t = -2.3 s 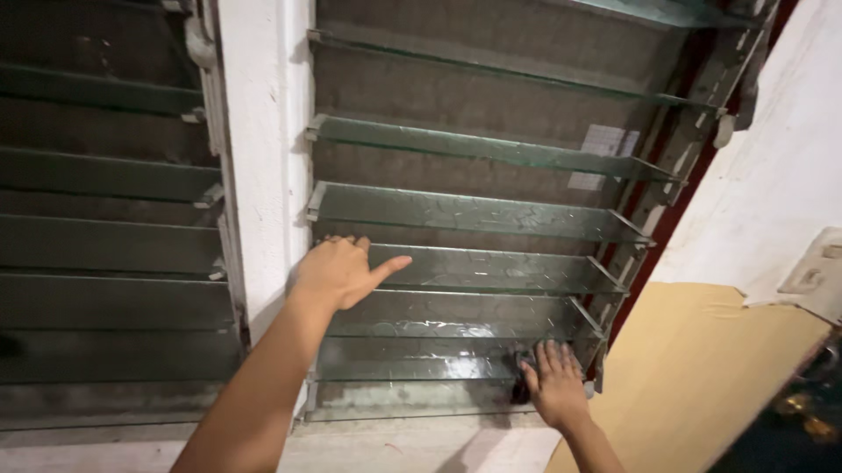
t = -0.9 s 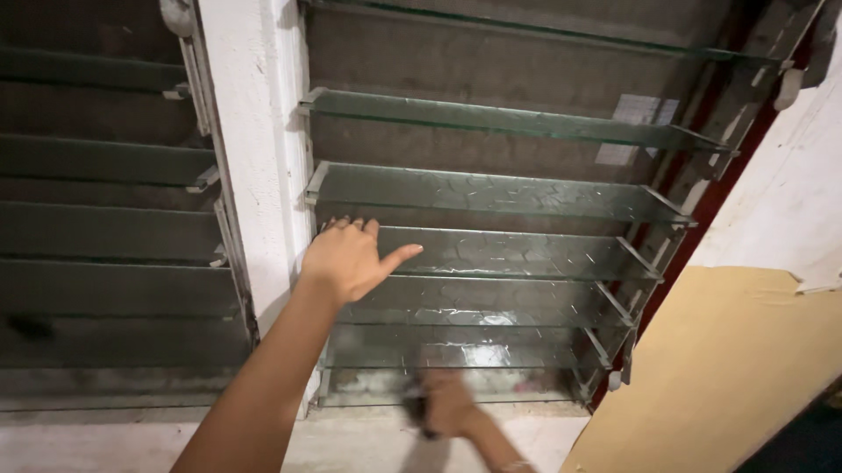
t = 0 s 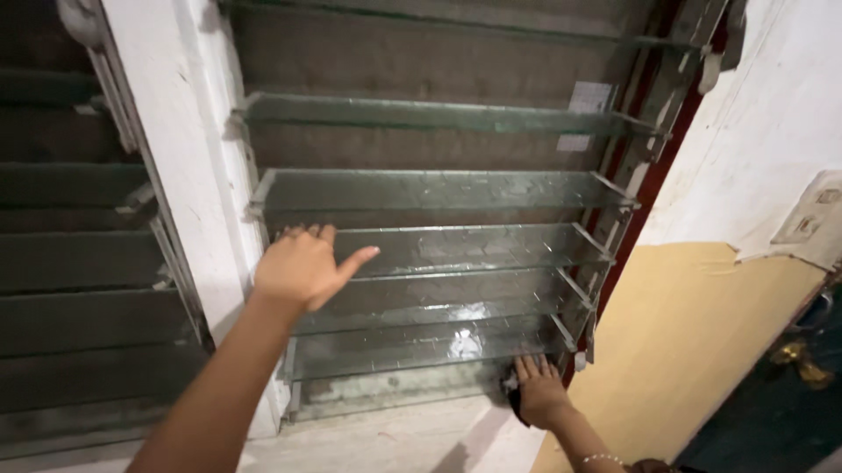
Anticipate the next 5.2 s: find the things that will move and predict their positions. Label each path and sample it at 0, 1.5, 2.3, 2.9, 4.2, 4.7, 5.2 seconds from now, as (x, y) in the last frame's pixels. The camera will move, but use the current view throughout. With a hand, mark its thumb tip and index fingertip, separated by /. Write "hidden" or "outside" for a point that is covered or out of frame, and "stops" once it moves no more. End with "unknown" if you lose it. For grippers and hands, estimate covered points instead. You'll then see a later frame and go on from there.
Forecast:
dark grey patterned cloth: (518, 393) (455, 401) (487, 384) (366, 408) (455, 350) (381, 358) (510, 340)
left hand: (371, 251)/(322, 233) (363, 258)/(314, 231) (386, 264)/(337, 231) (386, 265)/(336, 234) (377, 397)/(371, 375) (365, 333)/(342, 312) (357, 333)/(329, 323)
right hand: (514, 394)/(521, 355) (459, 409)/(462, 396) (491, 369)/(494, 337) (367, 411)/(375, 365) (460, 363)/(468, 324) (388, 371)/(386, 340) (494, 341)/(505, 332)

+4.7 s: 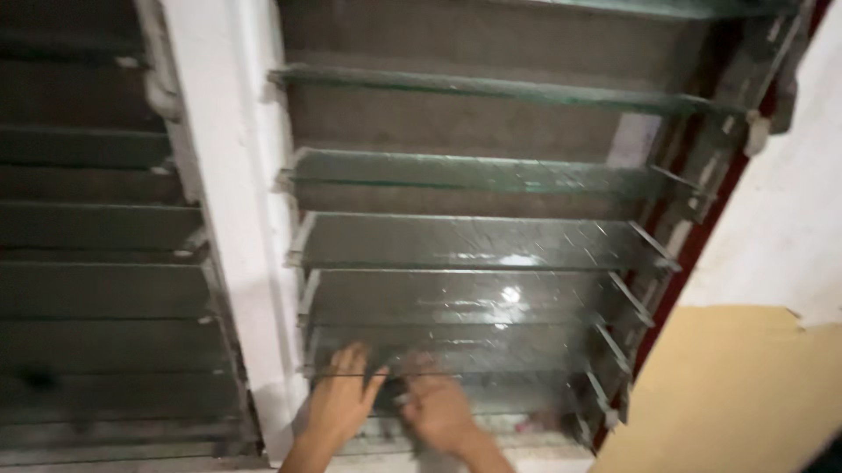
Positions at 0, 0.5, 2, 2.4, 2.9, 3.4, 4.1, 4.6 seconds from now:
dark grey patterned cloth: (401, 394) (537, 386) (379, 432) (583, 408) (575, 401) (568, 394) (381, 329) (663, 375)
left hand: (385, 369)/(364, 345) (379, 367)/(353, 353) (358, 362)/(351, 356) (364, 361)/(353, 353) (351, 375)/(345, 345) (353, 376)/(345, 362) (383, 323)/(373, 310) (392, 333)/(363, 324)
right hand: (407, 409)/(407, 375) (519, 385)/(532, 376) (388, 404)/(379, 374) (590, 400)/(588, 378) (311, 380)/(327, 348) (578, 373)/(556, 324) (405, 372)/(382, 333) (674, 372)/(651, 345)

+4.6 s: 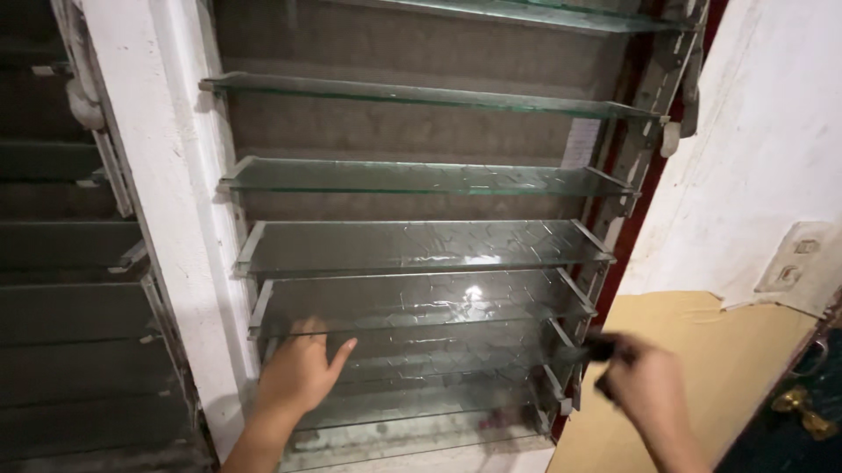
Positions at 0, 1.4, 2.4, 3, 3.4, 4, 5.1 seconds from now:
dark grey patterned cloth: (601, 360) (474, 351) (413, 430) (382, 421) (449, 384) (447, 341) (507, 311)
left hand: (349, 344)/(319, 338) (380, 377)/(372, 369) (377, 340)/(391, 358) (338, 352)/(322, 332) (397, 376)/(384, 363) (335, 385)/(327, 371) (317, 341)/(302, 327)
right hand: (609, 356)/(589, 333) (466, 314)/(474, 314) (458, 340)/(438, 352) (441, 380)/(436, 354) (492, 358)/(490, 343) (431, 322)/(431, 311) (483, 326)/(461, 304)

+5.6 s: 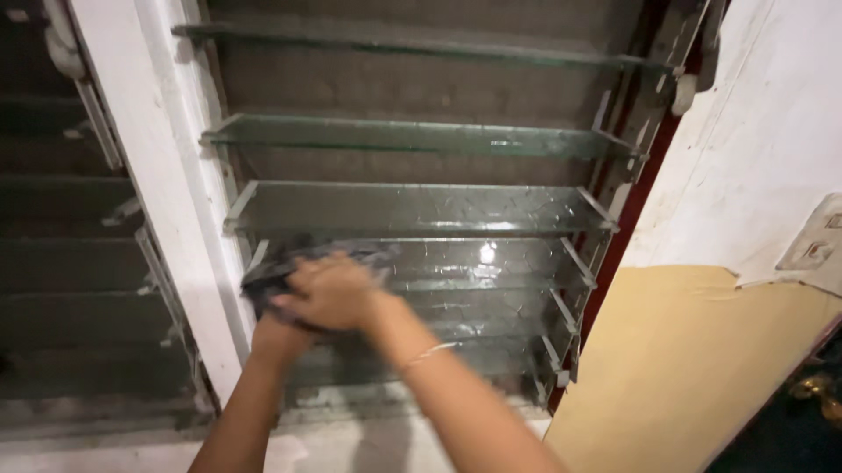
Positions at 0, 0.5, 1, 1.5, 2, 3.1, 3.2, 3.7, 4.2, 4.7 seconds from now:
dark grey patterned cloth: (316, 276) (539, 267) (385, 292) (417, 212) (414, 225) (521, 208) (511, 207) (347, 225) (581, 230) (387, 167)
left hand: (329, 324)/(325, 286) (325, 296)/(316, 288) (321, 295)/(307, 282) (332, 299)/(319, 290) (337, 302)/(327, 290) (302, 184)/(286, 170) (303, 184)/(287, 170) (298, 187)/(289, 161) (298, 186)/(292, 168) (276, 98)/(277, 107)
right hand: (283, 302)/(296, 277) (512, 279)/(529, 282) (384, 287)/(374, 283) (390, 232)/(406, 239) (403, 220)/(417, 222) (492, 207)/(506, 190) (484, 205)/(512, 189) (341, 221)/(351, 216) (618, 197)/(600, 235) (358, 140)/(343, 126)

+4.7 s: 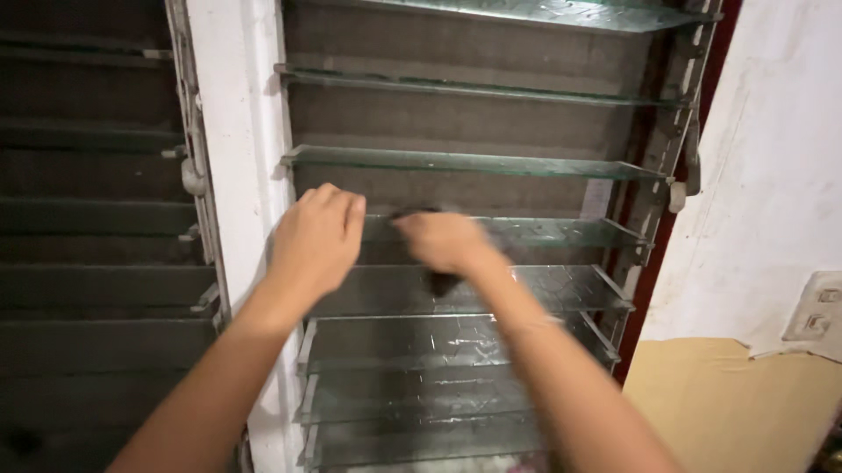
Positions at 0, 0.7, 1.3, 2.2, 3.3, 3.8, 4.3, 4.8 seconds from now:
dark grey patterned cloth: (434, 256) (576, 249) (399, 259) (495, 252) (559, 245) (409, 256) (556, 253) (388, 251)
left hand: (356, 208)/(351, 213) (355, 197)/(332, 227) (343, 200)/(326, 209) (341, 193)/(323, 205) (376, 195)/(356, 211) (362, 193)/(342, 211) (355, 200)/(323, 200) (362, 200)/(336, 209)
right hand: (410, 235)/(394, 223) (545, 221)/(559, 217) (367, 251)/(368, 228) (468, 227)/(487, 212) (528, 222)/(543, 212) (401, 244)/(406, 244) (543, 228)/(551, 234) (375, 233)/(392, 247)

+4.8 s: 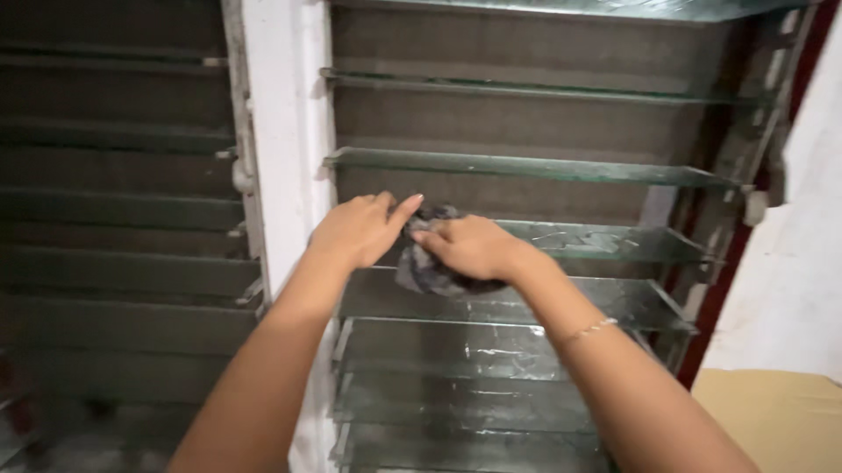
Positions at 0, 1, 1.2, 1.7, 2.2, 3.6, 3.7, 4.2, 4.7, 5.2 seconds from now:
dark grey patterned cloth: (437, 256) (467, 196) (353, 172) (632, 196) (384, 178) (580, 187) (618, 179) (519, 128) (370, 121) (617, 127)
left hand: (413, 205)/(387, 212) (403, 218)/(367, 208) (385, 219)/(379, 211) (386, 201)/(357, 197) (369, 208)/(359, 195) (380, 203)/(354, 193) (381, 201)/(355, 191) (378, 203)/(350, 194) (376, 210)/(345, 198) (379, 196)/(345, 190)
right hand: (424, 238)/(440, 252) (441, 170)/(429, 162) (302, 156)/(324, 159) (613, 151)/(623, 179) (380, 171)/(372, 149) (575, 144)/(597, 197) (627, 157)/(642, 180) (497, 73)/(516, 99) (348, 60)/(354, 70) (602, 65)/(622, 104)

